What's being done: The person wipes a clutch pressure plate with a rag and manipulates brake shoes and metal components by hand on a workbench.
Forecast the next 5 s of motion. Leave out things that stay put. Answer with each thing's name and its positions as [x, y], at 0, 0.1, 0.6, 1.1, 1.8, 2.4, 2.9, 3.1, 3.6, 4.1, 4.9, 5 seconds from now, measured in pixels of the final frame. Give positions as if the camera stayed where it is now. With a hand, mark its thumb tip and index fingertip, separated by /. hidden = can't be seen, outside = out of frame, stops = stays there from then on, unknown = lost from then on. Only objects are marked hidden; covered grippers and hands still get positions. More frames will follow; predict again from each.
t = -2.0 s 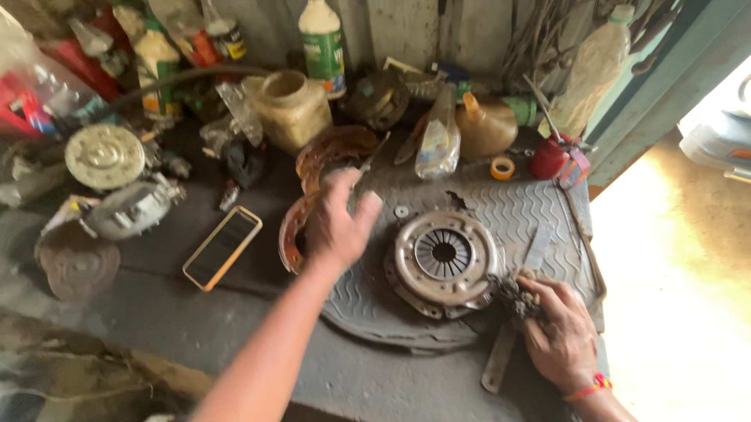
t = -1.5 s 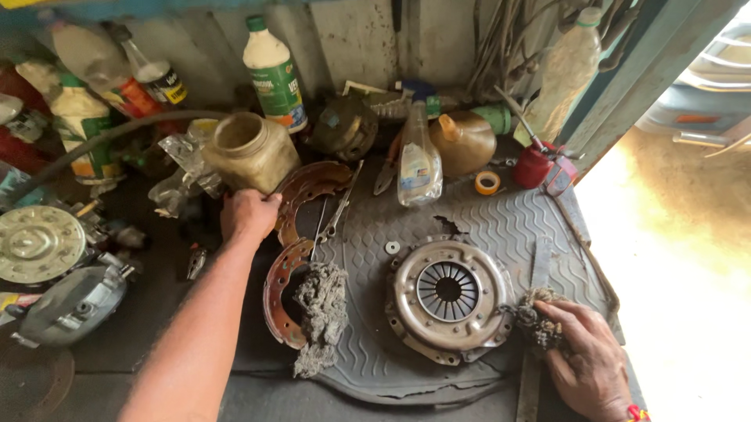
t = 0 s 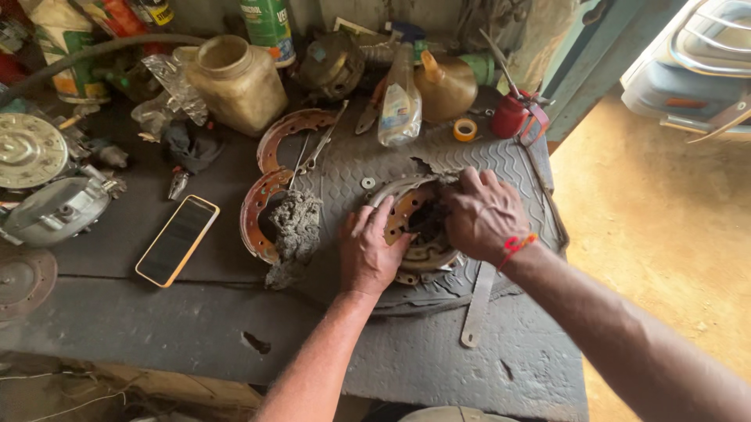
dirty grey rag wad: [434, 215] [426, 219] [420, 219] [498, 257] [406, 235] [438, 199] [529, 252] [521, 257] [434, 148] [428, 207] [409, 261] [414, 253]
rusty curved brake shoe: [406, 199] [405, 200] [404, 205] [425, 202] [429, 189] [419, 188] [402, 161] [404, 179] [412, 220] [416, 199] stops
left hand: [407, 236]/[389, 196] [410, 238]/[390, 198] [406, 239]/[392, 203] [414, 222]/[386, 192] [408, 191]/[407, 183] [411, 193]/[411, 189] [389, 173]/[401, 174] [397, 169]/[420, 186] [416, 198]/[426, 208] [414, 198]/[422, 210] [410, 194]/[418, 203] [407, 195]/[419, 202]
right hand: [451, 215]/[440, 191] [442, 217]/[437, 193] [424, 231]/[406, 216] [498, 245]/[491, 242] [402, 267]/[393, 258] [457, 221]/[439, 191] [545, 238]/[535, 220] [539, 242]/[519, 232] [438, 183]/[433, 148] [434, 214]/[429, 199] [433, 294]/[406, 267] [436, 276]/[414, 253]

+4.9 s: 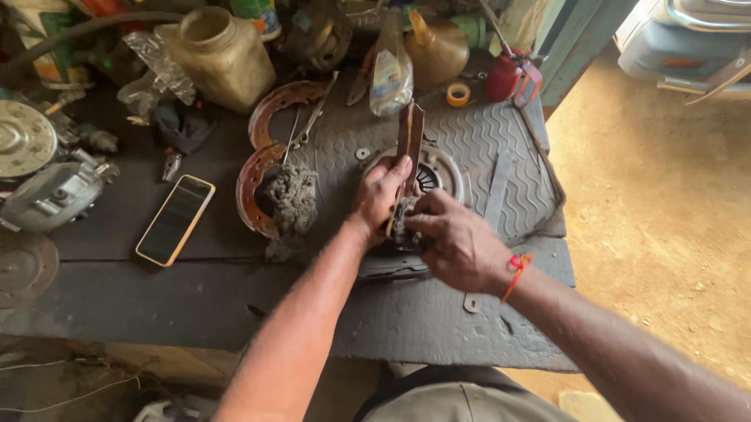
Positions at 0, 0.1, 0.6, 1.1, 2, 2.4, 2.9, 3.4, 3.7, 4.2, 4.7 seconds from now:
dirty grey rag wad: [407, 223] [412, 216] [412, 214] [494, 196] [396, 160] [392, 167] [410, 173] [434, 157] [430, 169] [472, 184] [417, 157]
rusty curved brake shoe: [410, 158] [405, 162] [404, 161] [391, 171] [379, 228] [379, 223] [389, 225] [405, 191] [390, 172] [379, 137] [406, 155]
left hand: [404, 160]/[413, 169] [402, 161]/[414, 168] [400, 163]/[410, 170] [383, 159]/[400, 167] [392, 200]/[399, 216] [393, 200]/[398, 216] [399, 201]/[400, 221] [352, 213]/[380, 178] [392, 193]/[390, 174] [368, 117]/[378, 96] [401, 131]/[412, 128]
right hand: [432, 253]/[404, 229] [434, 237]/[411, 215] [432, 248]/[410, 230] [510, 199]/[484, 168] [404, 171]/[403, 138] [398, 185]/[401, 142] [411, 176]/[414, 150] [425, 171]/[423, 148] [422, 184]/[414, 157] [467, 185]/[463, 160] [428, 168]/[425, 136]

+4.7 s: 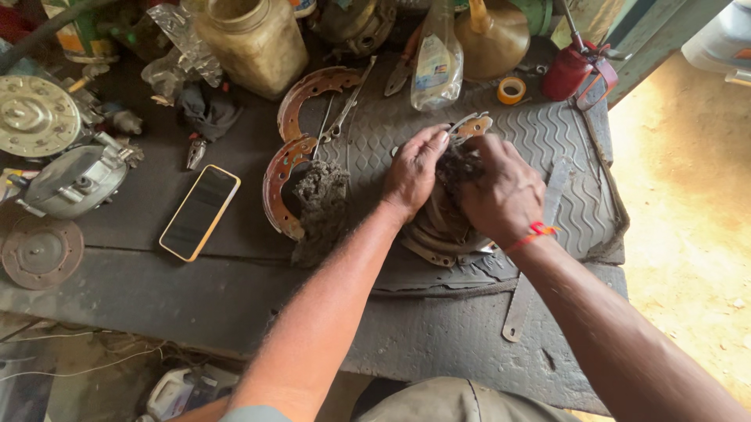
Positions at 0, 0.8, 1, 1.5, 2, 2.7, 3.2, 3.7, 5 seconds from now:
dirty grey rag wad: [458, 168] [466, 226] [475, 240] [572, 213] [459, 168] [490, 159] [482, 251] [457, 246] [471, 201]
rusty curved brake shoe: [444, 158] [445, 169] [445, 169] [444, 177] [434, 193] [444, 180] [436, 177] [433, 180] [406, 169]
left hand: [441, 132]/[452, 127] [448, 132]/[458, 130] [449, 133]/[456, 133] [447, 134]/[457, 131] [446, 138]/[457, 135] [447, 138]/[457, 136] [435, 134]/[449, 131] [434, 138]/[446, 132] [395, 130]/[410, 133]
right hand: [471, 181]/[470, 143] [494, 258]/[450, 223] [505, 273]/[458, 237] [574, 197]/[560, 178] [481, 174]/[464, 142] [486, 179]/[488, 152] [516, 284]/[474, 266] [476, 276]/[446, 228] [473, 212]/[478, 216]

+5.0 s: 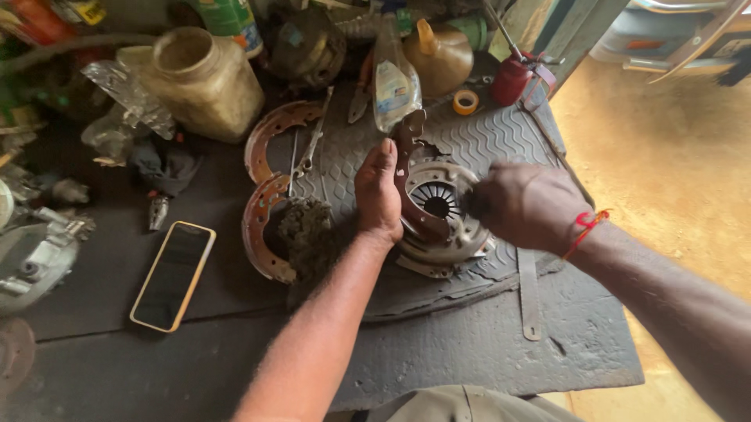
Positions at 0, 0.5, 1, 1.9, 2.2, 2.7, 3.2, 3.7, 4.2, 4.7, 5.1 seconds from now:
dirty grey rag wad: [475, 202] [515, 198] [440, 200] [505, 212] [436, 199] [443, 192] [439, 228] [442, 242] [508, 229] [510, 242] [503, 209]
rusty curved brake shoe: [404, 182] [412, 177] [422, 215] [439, 190] [429, 179] [423, 178] [427, 179] [426, 163] [425, 174] [426, 173] [434, 187]
left hand: [387, 146]/[400, 146] [394, 145]/[415, 149] [425, 182]/[440, 181] [427, 152]/[448, 158] [412, 145]/[432, 148] [413, 139]/[434, 146] [416, 139]/[434, 150] [412, 136]/[428, 146] [412, 138]/[428, 145] [410, 133]/[431, 141] [424, 144]/[440, 159]
right hand: [481, 212]/[485, 215] [511, 196]/[495, 171] [457, 205]/[443, 181] [509, 222]/[491, 196] [448, 225]/[432, 194] [447, 238]/[430, 197] [455, 252]/[430, 225] [454, 259]/[459, 240] [505, 228]/[491, 206] [521, 224]/[511, 216] [512, 203]/[506, 180]

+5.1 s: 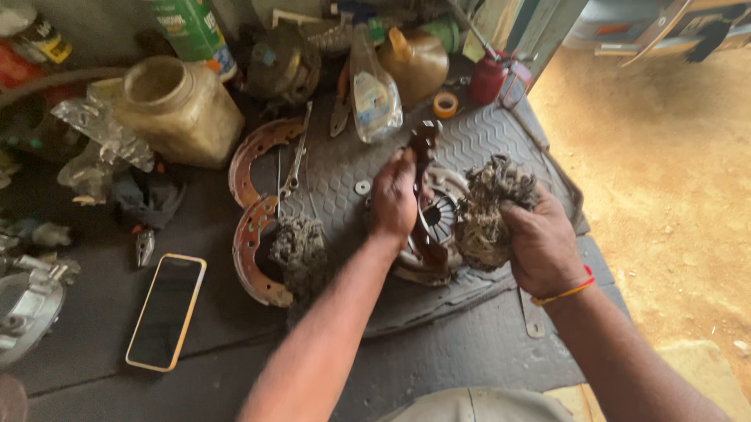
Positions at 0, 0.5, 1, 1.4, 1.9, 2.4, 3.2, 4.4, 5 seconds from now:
dirty grey rag wad: [493, 211] [449, 178] [561, 207] [520, 256] [523, 260] [523, 262] [523, 262] [436, 204] [415, 239]
rusty curved brake shoe: [420, 197] [407, 235] [383, 197] [452, 134] [441, 115] stops
rusty curved brake shoe: [250, 145] [250, 145] [250, 145] [250, 145] [250, 145] [262, 132] [380, 157] [420, 197] [436, 192]
left hand: [406, 152]/[424, 164] [419, 189]/[425, 186] [387, 142]/[400, 156] [500, 110]/[487, 111] [423, 116]/[417, 116] [253, 154]/[228, 161] [360, 167]/[353, 184] [434, 242]/[403, 198] [438, 250]/[404, 199]
right hand: [501, 204]/[493, 181] [461, 180]/[455, 159] [584, 182]/[565, 174] [519, 258]/[515, 237] [534, 263]/[524, 235] [533, 264]/[525, 237] [537, 267]/[530, 236] [439, 224]/[433, 179] [437, 271]/[409, 252]

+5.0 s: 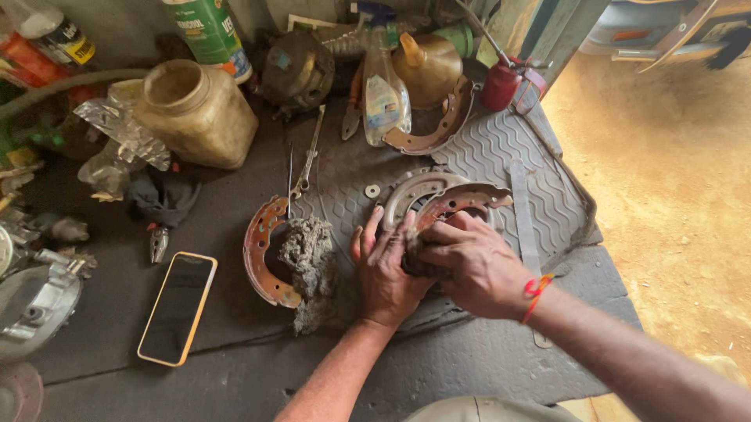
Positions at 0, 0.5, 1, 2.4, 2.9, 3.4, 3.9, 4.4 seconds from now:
dirty grey rag wad: [420, 252] [428, 237] [440, 263] [439, 238] [434, 185] [454, 262] [490, 181] [466, 131]
rusty curved brake shoe: [444, 203] [425, 228] [445, 218] [419, 212] [424, 229] [422, 230] [415, 194] [407, 195]
left hand: [443, 262]/[410, 211] [443, 263]/[414, 218] [450, 266]/[417, 219] [409, 153]/[406, 144] [406, 154]/[406, 146] [407, 159]/[401, 154] [394, 118]/[368, 108] [389, 130]/[369, 121]
right hand: [441, 284]/[414, 264] [444, 271]/[436, 251] [466, 282]/[444, 273] [453, 254]/[439, 234] [433, 184]/[418, 164] [466, 269]/[452, 257] [507, 148]/[493, 135] [480, 84]/[453, 85]

